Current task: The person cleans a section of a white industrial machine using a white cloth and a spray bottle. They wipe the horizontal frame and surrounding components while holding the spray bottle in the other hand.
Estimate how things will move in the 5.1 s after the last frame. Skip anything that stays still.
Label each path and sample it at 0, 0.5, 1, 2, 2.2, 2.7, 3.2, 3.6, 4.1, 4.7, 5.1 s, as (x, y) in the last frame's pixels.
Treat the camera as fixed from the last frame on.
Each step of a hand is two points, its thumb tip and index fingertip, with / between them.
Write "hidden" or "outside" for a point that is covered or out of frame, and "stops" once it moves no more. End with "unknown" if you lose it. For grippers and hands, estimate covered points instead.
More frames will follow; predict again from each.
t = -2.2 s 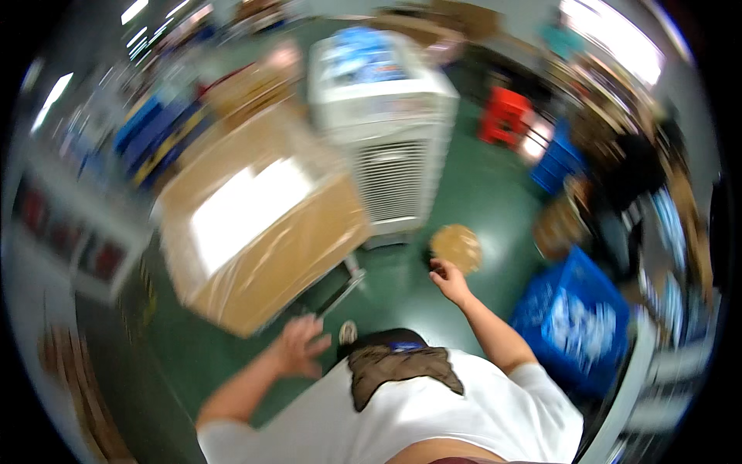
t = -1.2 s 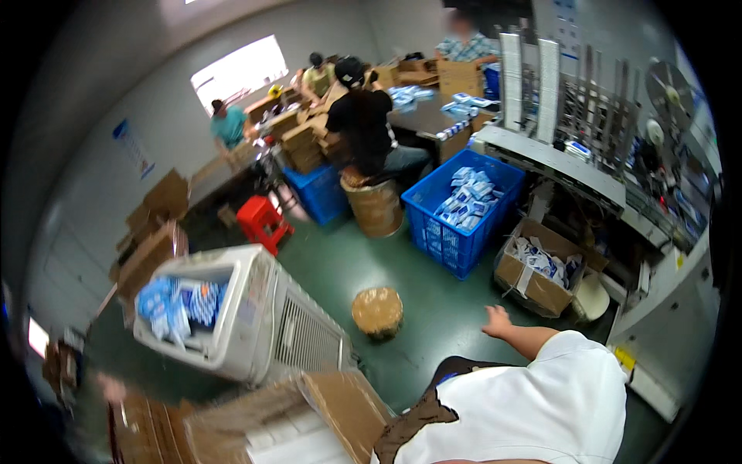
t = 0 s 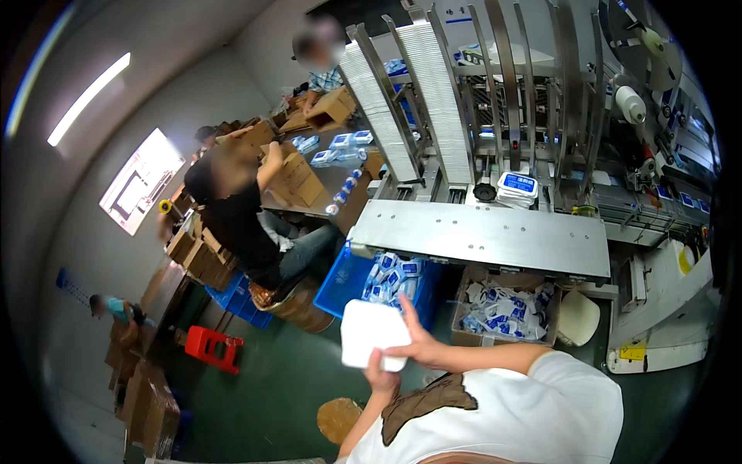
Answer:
stack of white plastic lids: (374, 334) (441, 221) (445, 194) (354, 28) (349, 25) (427, 6) (420, 18) (421, 24) (421, 24) (421, 24) hidden
left hand: (374, 350)/(370, 328) (431, 244)/(426, 198) (431, 188)/(456, 194) (457, 213)/(459, 206) (455, 212)/(457, 206) (457, 215)/(459, 213) (456, 213)/(458, 211) (458, 216)/(460, 214) (461, 225)/(459, 225) (614, 355)/(625, 364) (653, 341)/(663, 347)
right hand: (385, 355)/(401, 298) (445, 245)/(454, 194) (447, 196)/(423, 200) (355, 35)/(360, 13) (350, 34)/(359, 13) (431, 19)/outside (407, 33)/(420, 8) (424, 87)/(429, 49) (511, 277)/(517, 260) (562, 434)/(568, 433) (589, 437)/(597, 433)

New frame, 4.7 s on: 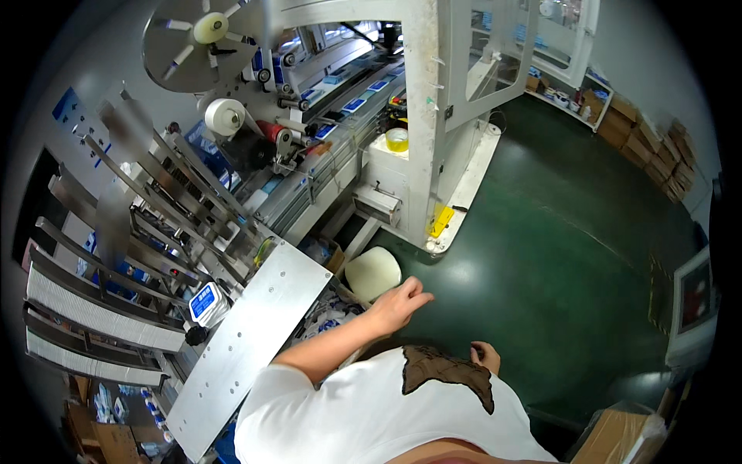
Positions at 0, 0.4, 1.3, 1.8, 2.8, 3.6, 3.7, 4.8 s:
crumpled white cloth: hidden hidden (478, 53) (478, 53) (478, 53) (475, 58) (474, 58) (501, 71)
white-framed glass machine door: (489, 56) (489, 56) (489, 56) (489, 56) (493, 85) (547, 223) (552, 221) (517, 38)
left hand: (413, 305)/(431, 297) (433, 237)/(447, 225) (412, 228)/(405, 237) (494, 191)/(488, 197) (511, 121)/(507, 121) (563, 184)/(561, 187) (560, 182)/(558, 185) unknown
right hand: (471, 350)/(473, 343) (492, 309)/(491, 300) (531, 258)/(528, 255) (556, 246)/(555, 244) (503, 84)/(502, 84) (476, 62)/(474, 58) (476, 62)/(474, 58) (501, 72)/(503, 73)

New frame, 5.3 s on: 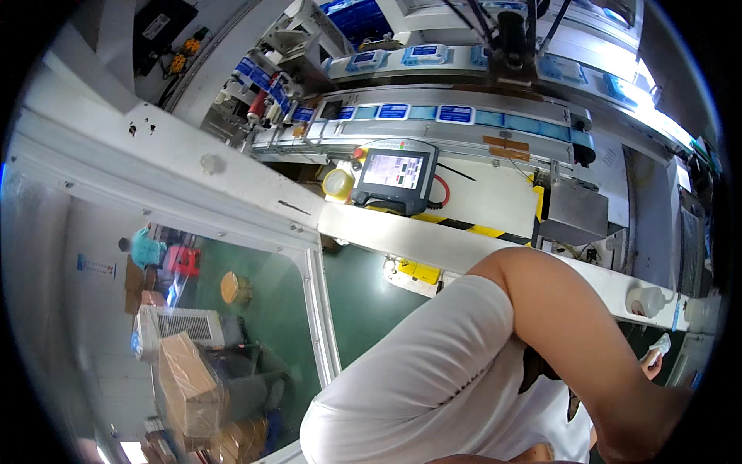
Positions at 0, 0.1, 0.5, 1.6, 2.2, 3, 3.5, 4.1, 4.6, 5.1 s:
crumpled white cloth: (660, 347) (660, 346) (659, 341) (658, 327) (657, 322) (657, 314) (610, 276) (531, 231) (510, 229) (508, 229)
translucent squeeze bottle: (645, 302) (645, 302) (645, 302) (645, 302) (645, 302) (649, 299) (542, 258) (365, 227) (347, 222) (345, 221)
right hand: (655, 351)/(658, 354) (657, 348)/(659, 352) (655, 346)/(658, 348) (655, 333)/(656, 334) (653, 329)/(655, 330) (647, 314)/(651, 314) (599, 287)/(609, 278) (536, 247)/(549, 239) (519, 250)/(530, 240) (517, 252)/(527, 243)

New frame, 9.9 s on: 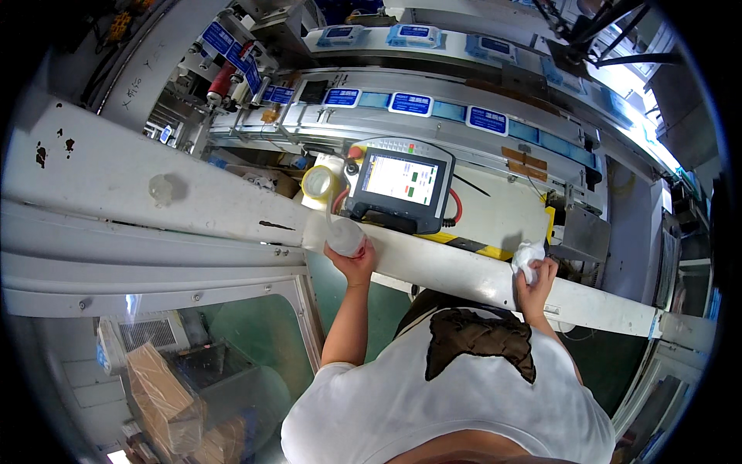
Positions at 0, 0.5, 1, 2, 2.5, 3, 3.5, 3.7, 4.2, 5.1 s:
crumpled white cloth: (527, 259) (528, 259) (529, 263) (527, 257) (543, 248) (594, 210) (612, 230) (611, 210) (591, 160) (624, 203)
translucent squeeze bottle: (344, 238) (338, 229) (349, 124) (398, 106) (407, 235) (510, 236) (558, 199) (556, 181) (577, 190) (534, 231)
left hand: (368, 240)/(331, 235) (360, 232)/(329, 225) (356, 126)/(343, 121) (402, 119)/(391, 100) (425, 249)/(397, 225) (516, 261)/(502, 237) (566, 209)/(555, 201) (564, 191)/(553, 186) (582, 203)/(569, 196) (539, 255)/(532, 234)
right hand: (523, 273)/(534, 266) (522, 274)/(534, 265) (524, 276)/(536, 268) (522, 274)/(534, 267) (538, 261)/(548, 250) (592, 223)/(597, 213) (609, 237)/(616, 228) (609, 219)/(615, 210) (590, 173)/(592, 164) (629, 211)/(624, 202)

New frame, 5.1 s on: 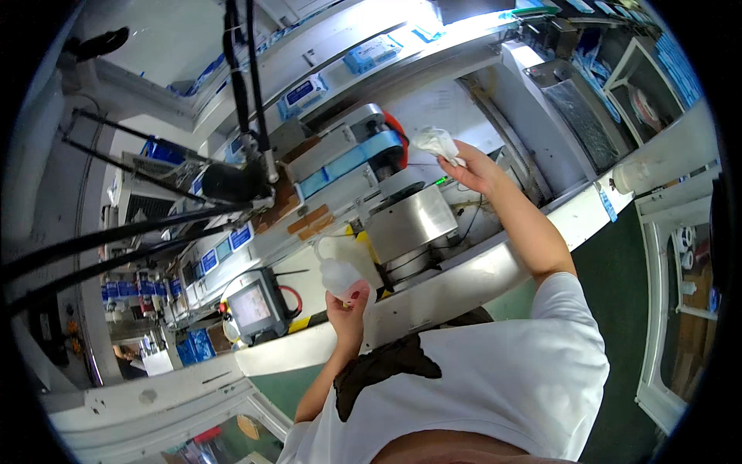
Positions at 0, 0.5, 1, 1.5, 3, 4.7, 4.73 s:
crumpled white cloth: (437, 144) (408, 272) (396, 285) (397, 285) (395, 284) (451, 247) (452, 247)
translucent squeeze bottle: (343, 278) (325, 337) (326, 330) (324, 333) (325, 331) (328, 329) (329, 327)
left hand: (364, 292)/(346, 280) (346, 335)/(315, 330) (344, 328)/(313, 325) stops
right hand: (449, 146)/(438, 142) (417, 278)/(415, 267) (403, 297)/(401, 285) (403, 296)/(400, 285) (404, 295)/(400, 284) (454, 258)/(454, 246) (454, 258)/(454, 246)

